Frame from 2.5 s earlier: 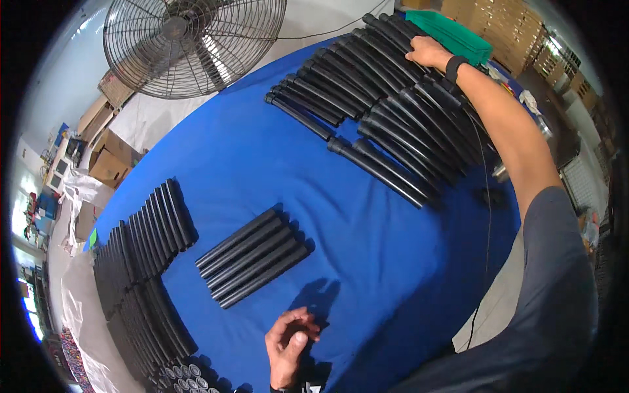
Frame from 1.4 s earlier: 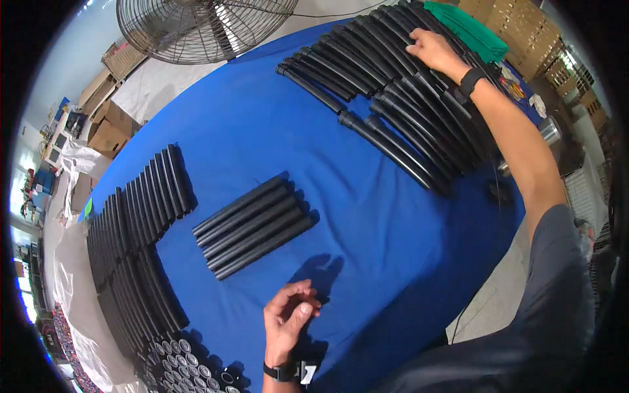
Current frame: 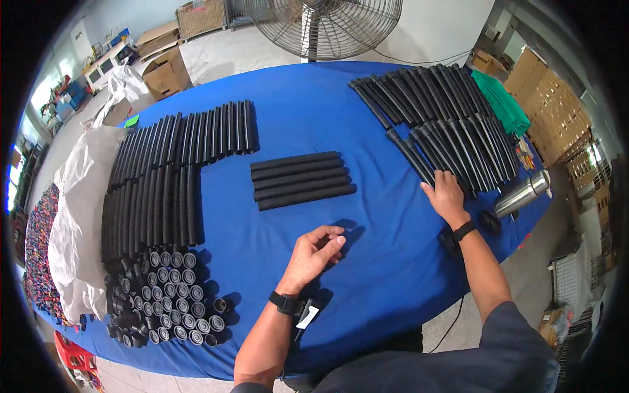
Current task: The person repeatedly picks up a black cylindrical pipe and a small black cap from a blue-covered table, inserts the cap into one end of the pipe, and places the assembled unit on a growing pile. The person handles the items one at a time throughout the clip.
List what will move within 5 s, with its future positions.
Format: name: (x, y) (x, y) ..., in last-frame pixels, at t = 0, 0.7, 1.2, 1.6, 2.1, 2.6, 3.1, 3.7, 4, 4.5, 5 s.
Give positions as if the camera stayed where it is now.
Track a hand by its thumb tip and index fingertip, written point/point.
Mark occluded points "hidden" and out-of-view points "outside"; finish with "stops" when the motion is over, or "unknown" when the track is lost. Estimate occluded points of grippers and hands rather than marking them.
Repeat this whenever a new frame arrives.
black pipe with end cap: (410, 157) (410, 157) (397, 165) (414, 163) (412, 169) (412, 169) (410, 162) (417, 164) stops
right hand: (425, 185)/(436, 174) (427, 175)/(435, 180) (403, 181)/(412, 175) (415, 174)/(424, 171) (432, 184)/(435, 178) (428, 175)/(433, 174) (412, 174)/(415, 161) (424, 167)/(431, 162) (454, 164)/(458, 160) (452, 196)/(456, 189) (459, 182)/(466, 175)

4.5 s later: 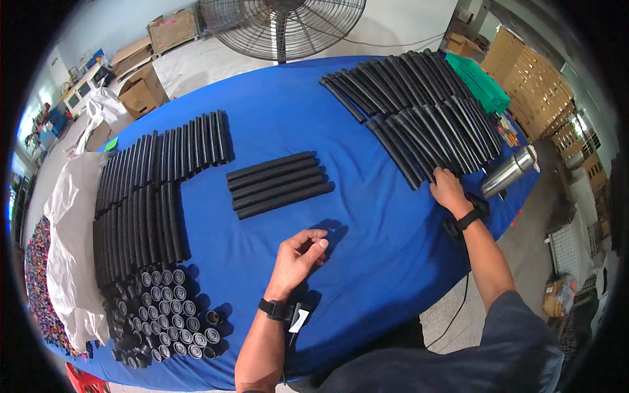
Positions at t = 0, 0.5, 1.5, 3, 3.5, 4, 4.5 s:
black cylindrical pipe: (285, 200) (285, 200) (285, 200) (293, 233) (316, 235) (364, 235) (360, 245)
small black cap: (208, 352) (208, 352) (208, 352) (212, 317) (267, 283) (271, 223) (305, 275)
left hand: (325, 241)/(326, 235) (325, 241)/(326, 234) (325, 240)/(326, 235) (224, 325)/(218, 306) (265, 276)/(261, 265) (263, 225)/(264, 203) (333, 261)/(337, 222)
right hand: (434, 183)/(437, 174) (440, 167)/(446, 160) (428, 161)/(434, 157) (317, 241)/(304, 220) (329, 239)/(323, 228) (372, 242)/(371, 227) (370, 253)/(367, 238)

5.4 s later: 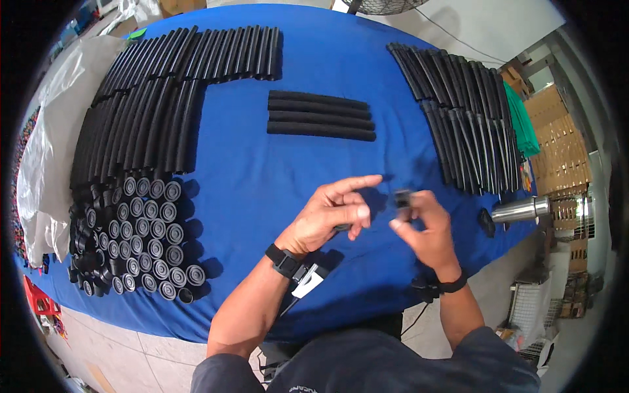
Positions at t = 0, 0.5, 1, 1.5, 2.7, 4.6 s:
black cylindrical pipe: (404, 206) (389, 212) (390, 210) (391, 216) (401, 219) (343, 222)
small black cap: (341, 226) (351, 234) (347, 232) (345, 233) (321, 171) (304, 183)
left hand: (366, 208)/(378, 185) (377, 228)/(389, 197) (378, 219)/(391, 196) (375, 217)/(389, 197) (304, 154)/(338, 156) (257, 145)/(303, 148)
right hand: (397, 224)/(400, 202) (407, 209)/(395, 212) (396, 225)/(400, 197) (395, 236)/(397, 202) (401, 245)/(403, 238) (359, 251)/(360, 219)

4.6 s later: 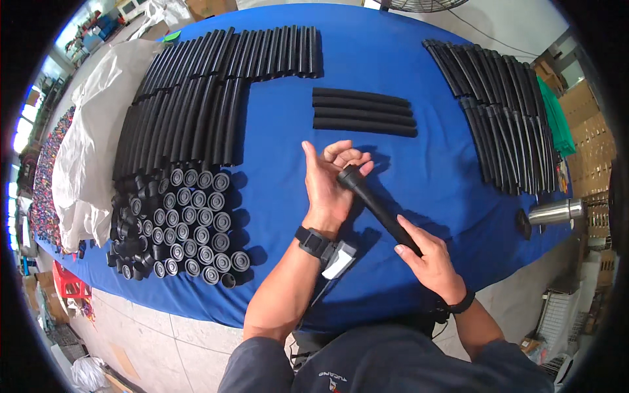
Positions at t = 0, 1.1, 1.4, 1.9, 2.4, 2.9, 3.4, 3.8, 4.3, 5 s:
black cylindrical pipe: (385, 215) (374, 217) (389, 218) (398, 222) (392, 207) (388, 205) (379, 226) (375, 220) (376, 220) (385, 218)
small black cap: (349, 177) (338, 178) (356, 168) (352, 168) (365, 161) (360, 160) (349, 174) (346, 173) (344, 174) (354, 175)
left hand: (304, 141)/(347, 144) (314, 145)/(343, 161) (311, 139)/(357, 134) (314, 138)/(358, 140) (310, 138)/(361, 133) (306, 139)/(354, 134) (347, 147)/(353, 141) (352, 149)/(350, 138) (345, 148)/(349, 140) (354, 152)/(357, 143)
right hand: (399, 245)/(401, 214) (388, 255)/(392, 217) (403, 241)/(390, 219) (435, 243)/(411, 215) (398, 238)/(498, 159) (395, 242)/(483, 156) (397, 247)/(386, 241) (380, 252)/(391, 222) (390, 250)/(384, 242) (396, 250)/(404, 225)

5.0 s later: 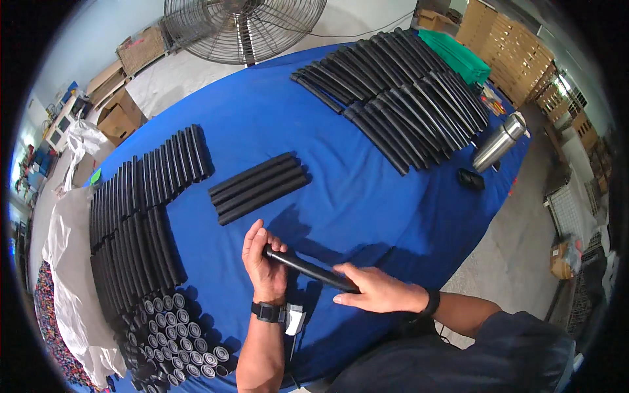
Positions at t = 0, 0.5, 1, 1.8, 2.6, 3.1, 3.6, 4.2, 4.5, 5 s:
black cylindrical pipe: (313, 271) (324, 269) (328, 261) (337, 268) (335, 259) (338, 257) (341, 261) (327, 255) (326, 262) (372, 103)
small black cap: (266, 252) (275, 244) (276, 243) (278, 243) (283, 236) (284, 234) (283, 236) (275, 241) (276, 244) (336, 76)
left hand: (259, 231)/(260, 220) (291, 230)/(291, 238) (288, 229)/(291, 239) (297, 225)/(301, 237) (296, 218)/(300, 234) (295, 218)/(300, 233) (296, 217)/(301, 233) (288, 223)/(293, 237) (289, 227)/(293, 240) (278, 234)/(278, 213)
right hand: (335, 293)/(333, 267) (352, 299)/(347, 292) (354, 283)/(352, 261) (367, 276)/(357, 280) (369, 273)/(360, 268) (366, 269)/(362, 261) (370, 273)/(360, 267) (356, 270)/(355, 246) (359, 276)/(358, 273) (407, 135)/(410, 144)

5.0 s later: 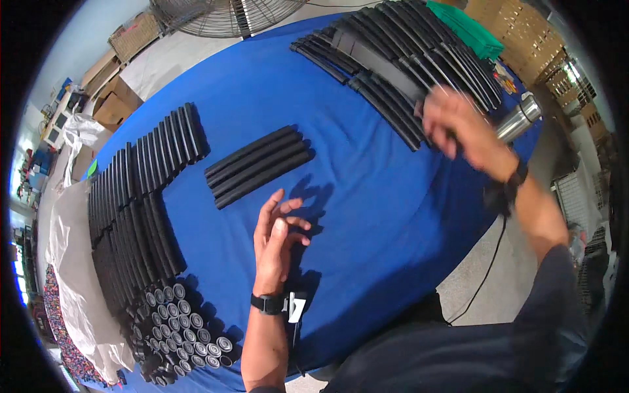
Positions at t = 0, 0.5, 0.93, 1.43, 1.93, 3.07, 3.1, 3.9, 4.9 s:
black cylindrical pipe: (385, 71) (397, 14) (400, 24) (403, 23) hidden hidden hidden hidden hidden
small black cap: (343, 40) outside (379, 6) (379, 5) hidden hidden hidden hidden hidden
black cylindrical pipe: (262, 179) (262, 179) (262, 179) (262, 179) (262, 179) (341, 217) stops
left hand: (279, 217)/(280, 192) (298, 231)/(303, 213) (299, 235)/(305, 216) (309, 229)/(311, 213) (320, 223)/(328, 234) (236, 368)/(205, 362) (238, 368)/(204, 361) (237, 347)/(224, 324) (231, 359)/(225, 340)
right hand: (425, 108)/(427, 119) (407, 28)/(417, 27) (407, 40)/(417, 38) (411, 34)/(419, 30) (315, 173)/(296, 145) (379, 225)/(379, 213) stops

